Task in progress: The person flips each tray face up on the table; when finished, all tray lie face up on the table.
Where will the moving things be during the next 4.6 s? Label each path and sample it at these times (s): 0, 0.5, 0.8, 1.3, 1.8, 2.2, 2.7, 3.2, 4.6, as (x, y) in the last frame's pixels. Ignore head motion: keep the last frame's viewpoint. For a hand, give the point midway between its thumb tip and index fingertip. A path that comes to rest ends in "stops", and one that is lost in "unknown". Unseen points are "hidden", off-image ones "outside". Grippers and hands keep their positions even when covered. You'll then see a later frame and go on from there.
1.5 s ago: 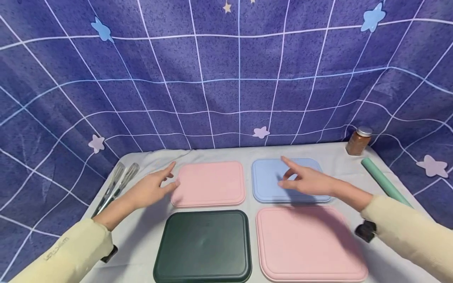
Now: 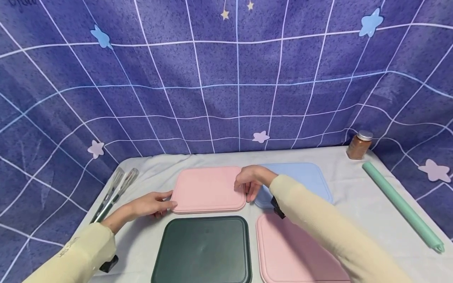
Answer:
small pink tray: (209, 189) (208, 186) (206, 185) (201, 180) (200, 176) (202, 174) (204, 174) (204, 181) (226, 172)
left hand: (171, 198) (170, 188) (168, 185) (164, 175) (167, 167) (170, 163) (171, 161) (171, 164) (190, 171)
right hand: (234, 190) (235, 184) (235, 182) (228, 185) (227, 186) (228, 187) (216, 157) (171, 142) (210, 132)

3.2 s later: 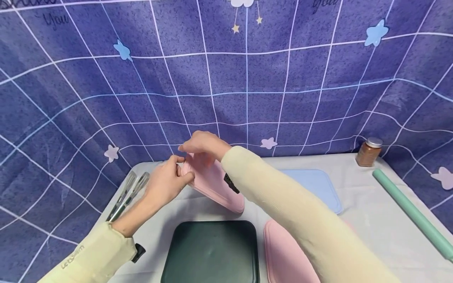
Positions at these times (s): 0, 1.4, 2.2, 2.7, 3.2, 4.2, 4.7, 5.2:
small pink tray: (214, 183) (235, 175) (233, 167) (230, 171) (222, 179) (217, 191) stops
left hand: (183, 167) (200, 173) (193, 180) (189, 180) (182, 181) (179, 194) stops
right hand: (183, 146) (220, 136) (255, 141) (256, 151) (254, 168) (247, 184) (246, 185) (245, 193)

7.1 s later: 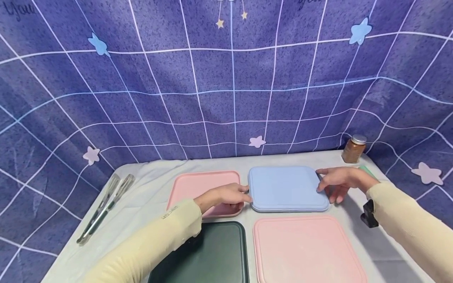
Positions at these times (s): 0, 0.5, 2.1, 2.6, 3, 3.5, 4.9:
light blue tray: (287, 189) (285, 187) (282, 183) (291, 187) (290, 185) (299, 186) (303, 167)
left hand: (246, 194) (247, 190) (250, 172) (256, 169) (259, 168) (266, 167) (250, 171)

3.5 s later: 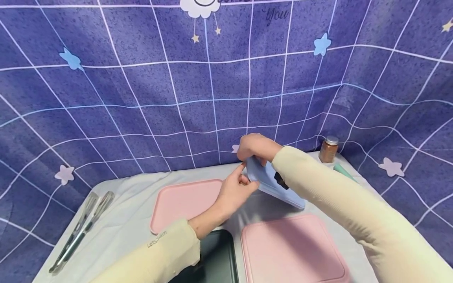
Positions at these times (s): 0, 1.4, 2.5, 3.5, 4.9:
light blue tray: (273, 185) (281, 168) (274, 183) (270, 189) (268, 193)
left hand: (247, 171) (233, 177) (229, 185) (228, 190) (227, 193)
right hand: (241, 154) (300, 140) (301, 168) (295, 178) (293, 182)

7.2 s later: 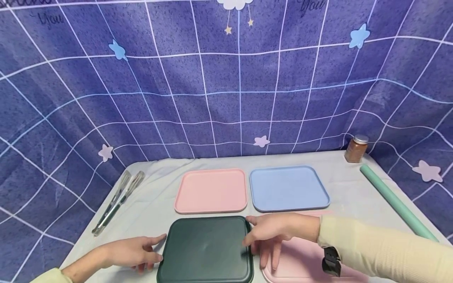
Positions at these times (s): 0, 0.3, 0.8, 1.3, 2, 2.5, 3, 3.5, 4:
dark green tray: (207, 249) (206, 249) (206, 248) (201, 242) (195, 233) (196, 231) (202, 231) (208, 233) (218, 234)
left hand: (160, 246) (161, 246) (159, 243) (154, 231) (157, 210) (161, 206) (172, 206) (188, 207) (201, 214)
right hand: (239, 231) (238, 240) (239, 243) (238, 236) (230, 233) (231, 228) (195, 180) (191, 180) (204, 181)

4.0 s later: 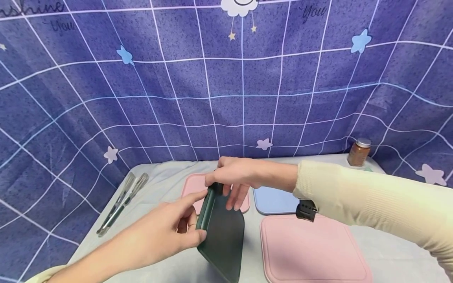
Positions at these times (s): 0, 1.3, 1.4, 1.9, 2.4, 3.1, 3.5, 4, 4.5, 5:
dark green tray: (222, 233) (231, 215) (230, 217) (224, 218) (214, 230) (209, 244) (208, 250) stops
left hand: (205, 214) (178, 211) (177, 211) (171, 212) (164, 222) (160, 236) (161, 239) (161, 239) stops
right hand: (208, 182) (260, 178) (259, 180) (258, 184) (251, 207) (247, 225) (249, 237) stops

